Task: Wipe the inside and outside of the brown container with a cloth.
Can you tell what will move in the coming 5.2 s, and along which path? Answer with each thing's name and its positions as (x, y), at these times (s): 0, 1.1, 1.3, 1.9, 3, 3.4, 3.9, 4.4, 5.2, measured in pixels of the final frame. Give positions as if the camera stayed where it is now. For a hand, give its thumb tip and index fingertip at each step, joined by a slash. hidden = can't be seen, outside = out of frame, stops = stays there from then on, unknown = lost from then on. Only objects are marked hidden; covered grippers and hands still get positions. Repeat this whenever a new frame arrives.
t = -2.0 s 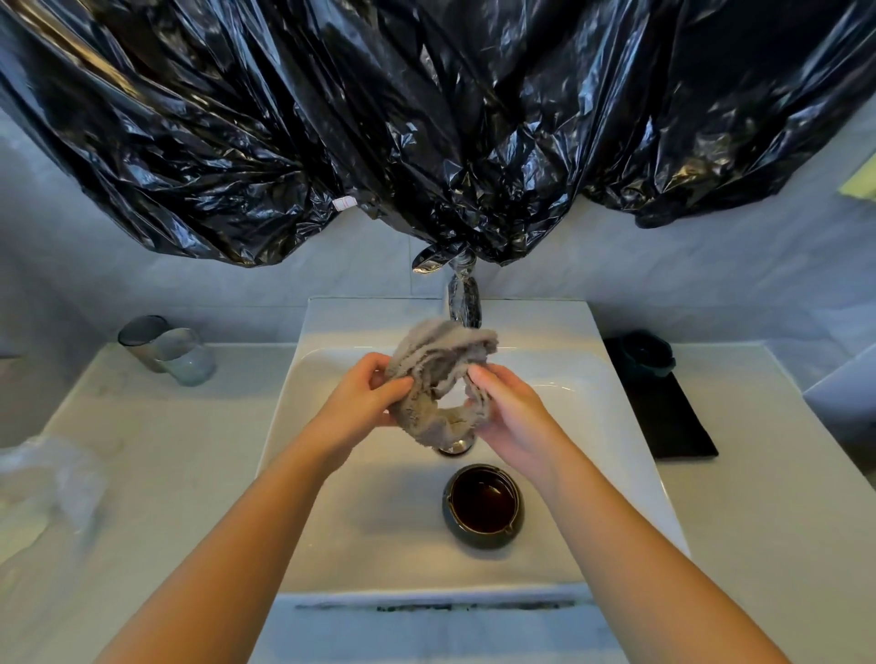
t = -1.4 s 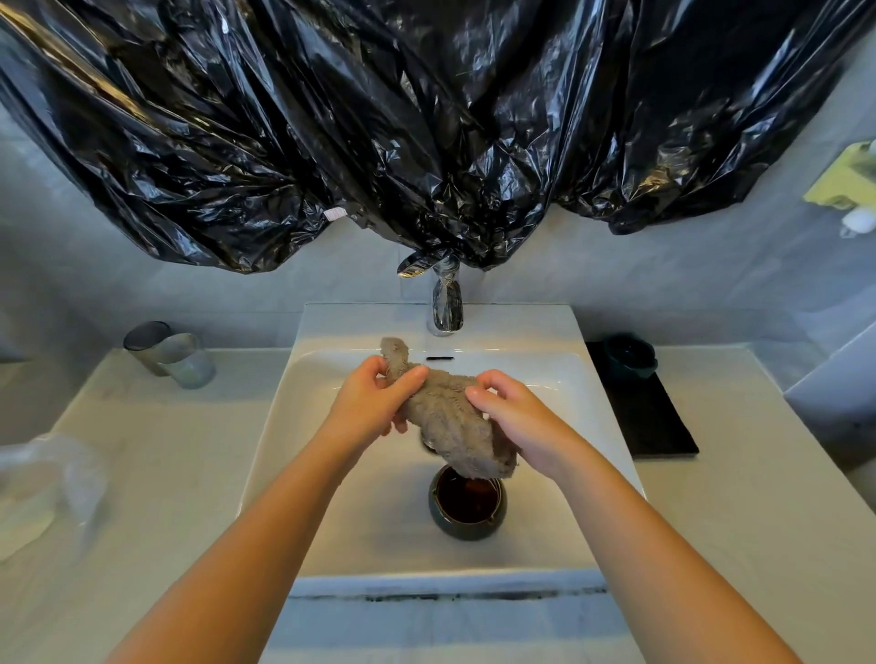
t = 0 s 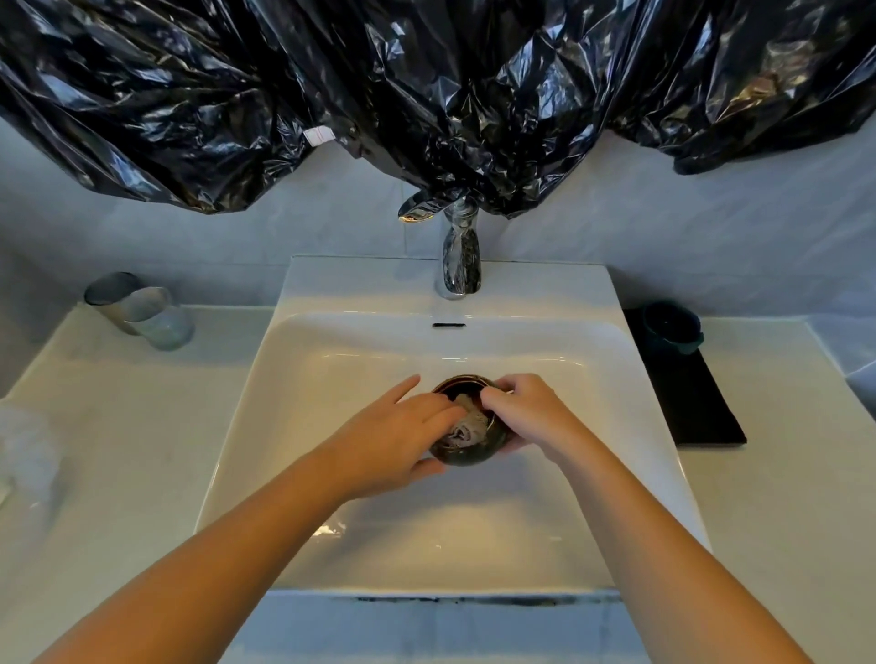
gray cloth: (464, 424) (458, 388) (461, 381) (449, 380) (451, 374) (452, 372) (454, 398) (409, 350) (464, 374)
brown and green ceramic container: (468, 419) (462, 357) (460, 364) (459, 364) (452, 362) (452, 359) (459, 370) (470, 360) (465, 366)
left hand: (450, 463)/(468, 412) (482, 391)/(482, 362) (474, 406)/(469, 386) (477, 390)/(483, 367) (473, 395)/(470, 382) (472, 389)/(472, 382) (470, 371)/(480, 362) (414, 340)/(407, 326) (458, 375)/(451, 386)
right hand: (479, 395)/(474, 401) (476, 347)/(459, 325) (481, 335)/(454, 330) (470, 345)/(456, 330) (475, 337)/(432, 357) (472, 340)/(431, 357) (465, 355)/(453, 336) (492, 340)/(474, 322) (483, 351)/(471, 325)

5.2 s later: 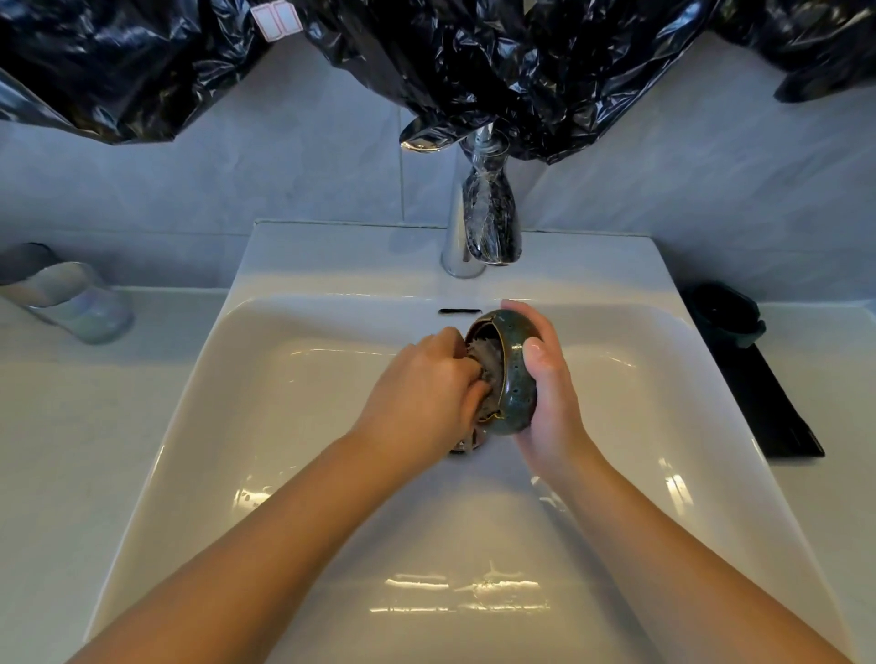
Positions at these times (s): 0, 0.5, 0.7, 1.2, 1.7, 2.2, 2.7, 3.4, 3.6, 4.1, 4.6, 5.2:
gray cloth: (485, 376) (502, 440) (510, 421) (477, 390) (499, 352) (500, 379) (494, 405) (420, 372) (424, 399) (413, 388) (386, 355) (371, 369)
brown and green ceramic container: (501, 371) (511, 365) (504, 359) (509, 367) (516, 367) (518, 364) (527, 361) (551, 337) (539, 339) (471, 336) (450, 378) (433, 351)
left hand: (478, 378)/(468, 392) (510, 388)/(514, 406) (494, 363)/(506, 381) (470, 342)/(452, 339) (473, 402)/(483, 346) (499, 352)/(515, 360) (494, 394)/(525, 392) (394, 374)/(434, 370) (414, 380)/(447, 356) (433, 352)/(419, 334) (422, 360)/(404, 315) (398, 358)/(375, 336)
right hand: (519, 347)/(497, 310) (514, 346)/(500, 306) (502, 355)/(484, 318) (518, 348)/(500, 309) (534, 344)/(514, 306) (527, 352)/(518, 301) (559, 325)/(520, 301) (614, 312)/(530, 295) (605, 307)/(515, 293) (500, 332)/(502, 292) (470, 373)/(463, 328) (445, 372)/(445, 340)

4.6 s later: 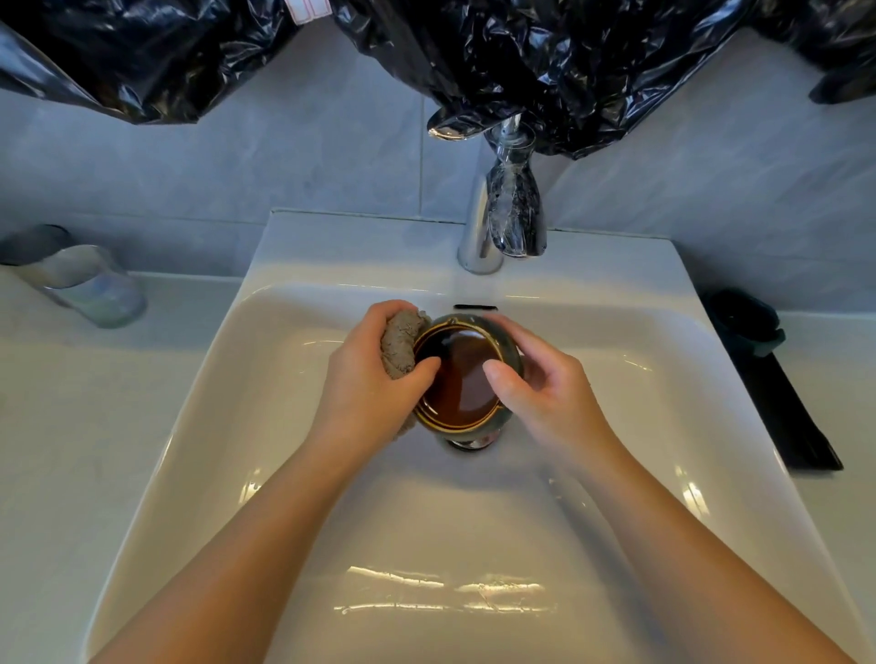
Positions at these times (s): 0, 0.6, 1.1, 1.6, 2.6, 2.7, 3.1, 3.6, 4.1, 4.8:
gray cloth: (401, 348) (385, 362) (410, 340) (373, 353) (399, 331) (418, 344) (388, 347) (402, 339) (453, 384) (411, 353)
brown and green ceramic container: (465, 374) (449, 346) (454, 384) (433, 358) (456, 370) (450, 393) (450, 374) (458, 386) (469, 433) (469, 352)
left hand: (437, 354)/(421, 308) (412, 352)/(389, 329) (416, 362)/(428, 304) (393, 355)/(376, 316) (422, 348)/(416, 297) (428, 365)/(440, 313) (409, 351)/(394, 307) (414, 358)/(419, 307) (456, 409)/(482, 358) (468, 369)/(427, 315)
right hand: (485, 369)/(480, 323) (461, 367)/(462, 334) (468, 394)/(455, 349) (446, 374)/(460, 336) (474, 373)/(464, 364) (468, 389)/(458, 380) (463, 384)/(454, 366) (479, 407)/(471, 374) (475, 422)/(458, 401) (497, 338)/(491, 325)

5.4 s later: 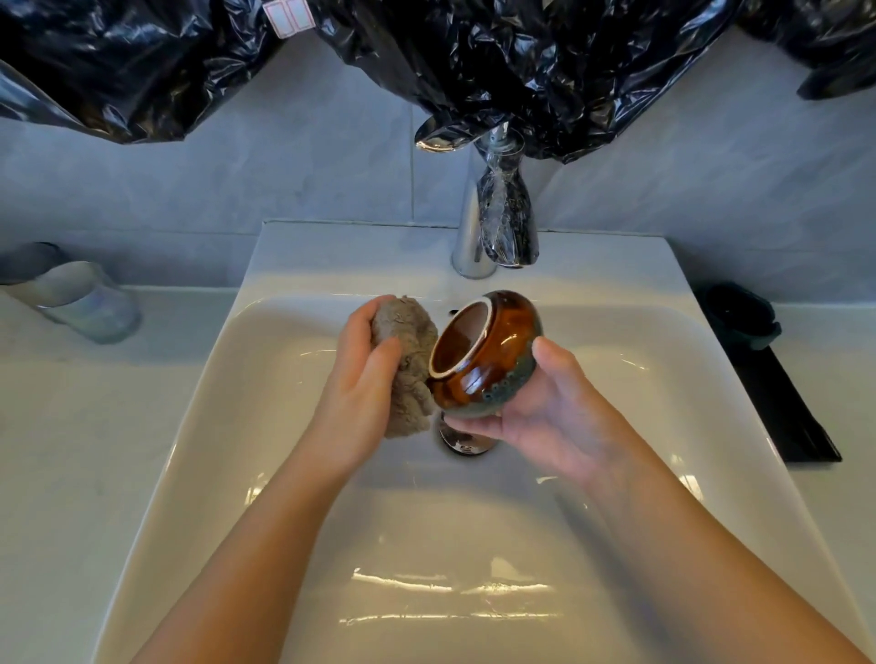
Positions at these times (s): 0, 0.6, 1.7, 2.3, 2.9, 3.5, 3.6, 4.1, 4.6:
gray cloth: (407, 364) (434, 369) (422, 364) (443, 369) (449, 378) (313, 370) (210, 364) (161, 426) (43, 462)
brown and green ceramic container: (483, 353) (459, 407) (484, 383) (494, 370) (504, 367) (476, 377) (469, 388) (418, 413) (433, 388)
left hand: (400, 335)/(404, 297) (429, 363)/(462, 326) (422, 363)/(446, 323) (431, 380)/(453, 337) (429, 388)/(470, 354) (334, 342)/(348, 289) (231, 339)/(237, 284) (174, 441)/(176, 406) (193, 386)/(215, 355)
right hand: (513, 352)/(458, 322) (452, 399)/(432, 362) (521, 357)/(443, 358) (511, 357)/(453, 343) (518, 356)/(465, 344) (493, 369)/(450, 345) (492, 387)/(442, 355) (420, 406)/(402, 372) (437, 386)/(423, 345)

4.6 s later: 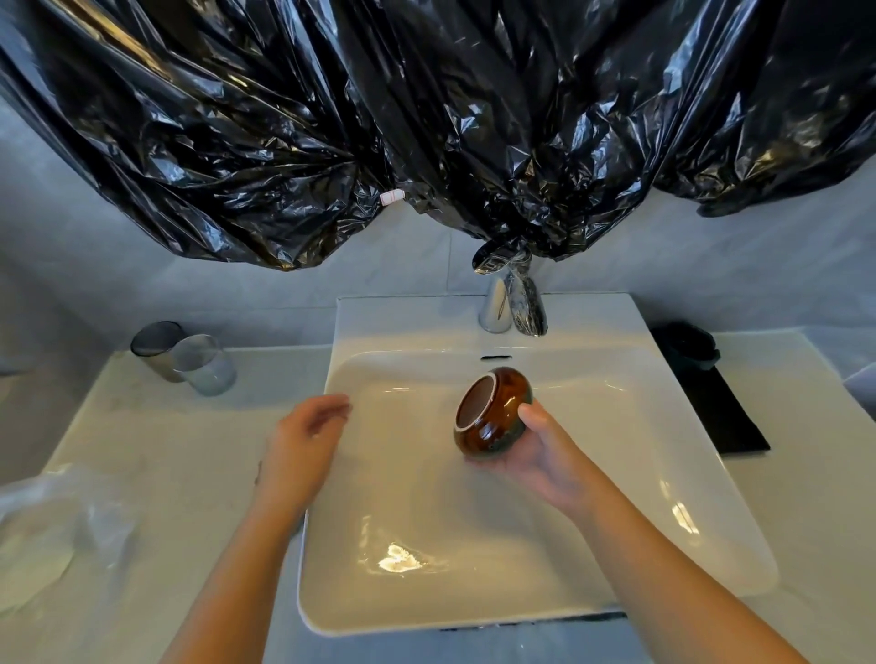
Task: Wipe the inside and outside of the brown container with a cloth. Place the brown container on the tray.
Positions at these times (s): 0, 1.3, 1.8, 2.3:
brown and green ceramic container: (493, 412) (772, 394) (716, 410) (710, 413)
left hand: (337, 421)/(347, 400) (752, 375)/(761, 383) (691, 401)/(671, 394) (684, 406)/(663, 395)
right hand: (505, 410)/(476, 385) (798, 386)/(781, 381) (741, 405)/(733, 401) (737, 404)/(730, 400)

